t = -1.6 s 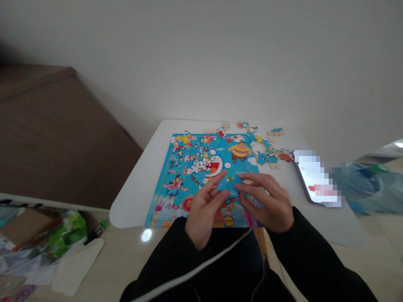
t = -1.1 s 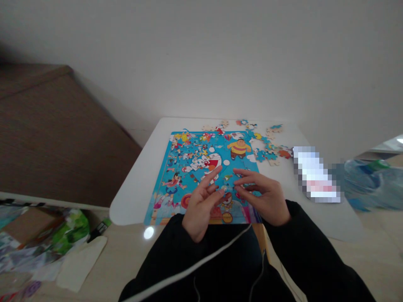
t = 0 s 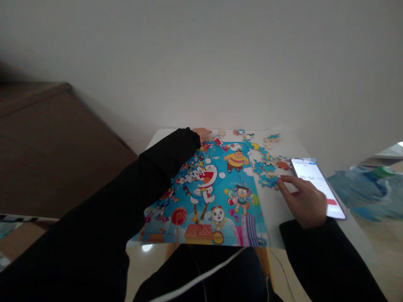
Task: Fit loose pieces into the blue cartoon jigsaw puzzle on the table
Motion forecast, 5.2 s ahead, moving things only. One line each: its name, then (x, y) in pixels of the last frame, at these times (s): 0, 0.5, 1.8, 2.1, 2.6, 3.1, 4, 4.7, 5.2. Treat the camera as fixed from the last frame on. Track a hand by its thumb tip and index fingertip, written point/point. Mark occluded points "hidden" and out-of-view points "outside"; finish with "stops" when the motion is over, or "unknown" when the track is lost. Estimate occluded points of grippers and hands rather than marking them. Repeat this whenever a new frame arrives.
beige and teal puzzle piece: (273, 138) (273, 138) (273, 138) (273, 138) (273, 138) (273, 138) (273, 138) (274, 138) (281, 184)
left hand: (208, 139)/(211, 132) (209, 133)/(210, 132) (221, 132)/(220, 127) (225, 136)/(223, 132) (225, 138)/(226, 132) (215, 151)/(222, 143) (245, 146)/(247, 142) (272, 137)/(270, 135) (274, 185)/(279, 189)
right hand: (279, 179)/(281, 178) (283, 177)/(282, 179) (277, 185)/(279, 180) (283, 184)/(282, 181) (285, 185)/(282, 183) (282, 185)/(280, 184) (281, 185)/(279, 183) (284, 185)/(278, 183) (291, 181)/(273, 176)

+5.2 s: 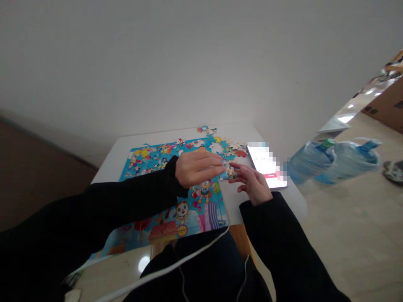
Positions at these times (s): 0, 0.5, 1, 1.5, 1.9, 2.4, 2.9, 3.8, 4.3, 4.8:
beige and teal puzzle piece: (229, 170) (229, 172) (231, 155) hidden hidden hidden hidden hidden hidden hidden
dark blue and pink puzzle piece: hidden hidden hidden hidden (238, 139) (246, 155) (244, 179) stops
left hand: (219, 172)/(226, 175) (211, 169)/(216, 160) (191, 168)/(193, 161) (165, 155)/(166, 148) (228, 154)/(229, 150) (227, 152)/(227, 151) (216, 143)/(218, 143) (216, 143)/(220, 142) (226, 152)/(230, 149) (226, 151)/(229, 149)
right hand: (239, 166)/(229, 164) (234, 170)/(233, 165) (235, 161)/(234, 157) (232, 149)/(234, 146) (244, 134)/(239, 141) (247, 149)/(246, 156) (240, 165)/(244, 167) (230, 152)/(230, 152) (234, 149)/(229, 150) (242, 135)/(242, 135)

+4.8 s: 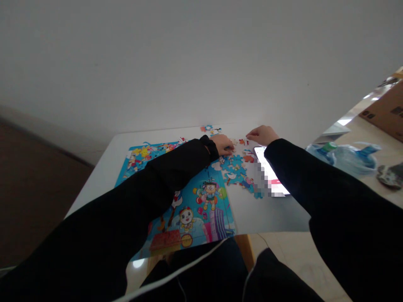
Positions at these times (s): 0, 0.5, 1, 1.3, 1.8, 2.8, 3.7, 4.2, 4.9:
multicolored cartoon character puzzle piece: hidden hidden hidden hidden (232, 148) (211, 197) (210, 201) (208, 197) (210, 205)
left hand: (231, 153)/(233, 151) (226, 146)/(228, 143) (216, 165)/(219, 162) (182, 197)/(190, 187) (150, 256)/(162, 236) (213, 225)/(214, 208) (210, 224)/(211, 211) (206, 223)/(210, 209) (207, 218)/(210, 204)
right hand: (248, 137)/(247, 137) (233, 144)/(231, 139) (235, 138)/(237, 141) (239, 137)/(241, 138) (234, 152)/(233, 150) (222, 198)/(212, 198) (218, 202)/(209, 196) (218, 203)/(208, 199) (219, 207)/(212, 204)

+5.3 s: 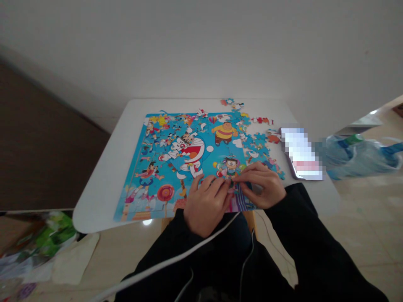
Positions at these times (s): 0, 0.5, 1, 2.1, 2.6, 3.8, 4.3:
left hand: (231, 192)/(232, 182) (226, 190)/(229, 184) (230, 193)/(231, 180) (232, 193)/(231, 177) (243, 212)/(228, 178) (225, 207)/(225, 197) (224, 210)/(226, 195)
right hand: (242, 183)/(233, 181) (241, 179)/(234, 177) (237, 177)/(233, 175) (237, 178)/(234, 176) (234, 182)/(230, 179) (233, 181)/(225, 172) (233, 182)/(227, 176)

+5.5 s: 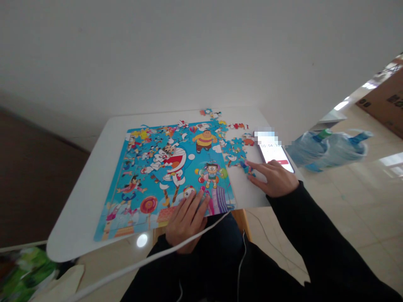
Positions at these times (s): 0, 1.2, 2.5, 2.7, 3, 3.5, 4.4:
orange, red and white puzzle piece: hidden hidden (178, 151) (180, 149) (202, 145) (191, 156) (179, 160)

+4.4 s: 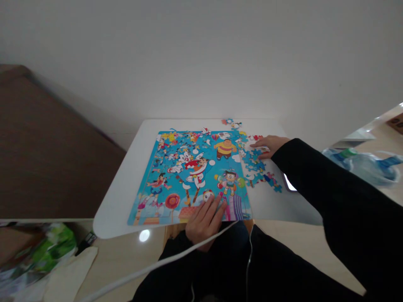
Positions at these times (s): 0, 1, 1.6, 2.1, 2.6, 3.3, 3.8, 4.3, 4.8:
turquoise puzzle piece: hidden (255, 159) (241, 194) (239, 194) (242, 191) (260, 194) (260, 194) (260, 194) hidden
blue patterned puzzle piece: hidden hidden hidden hidden hidden hidden (258, 153) (256, 150) (222, 175)
left hand: (219, 215)/(227, 204) (220, 216)/(227, 204) (221, 217)/(226, 203) (222, 214)/(226, 202) (227, 216)/(227, 201) (223, 214)/(228, 201) (230, 219)/(228, 201) (227, 213)/(227, 198) (226, 223)/(226, 202)
right hand: (259, 157)/(250, 147) (256, 164)/(252, 155) (236, 196)/(238, 191) (234, 197)/(237, 190) (239, 195)/(243, 188) (265, 191)/(265, 185) (271, 156)/(269, 152) (257, 154)/(252, 147) (223, 175)/(222, 172)

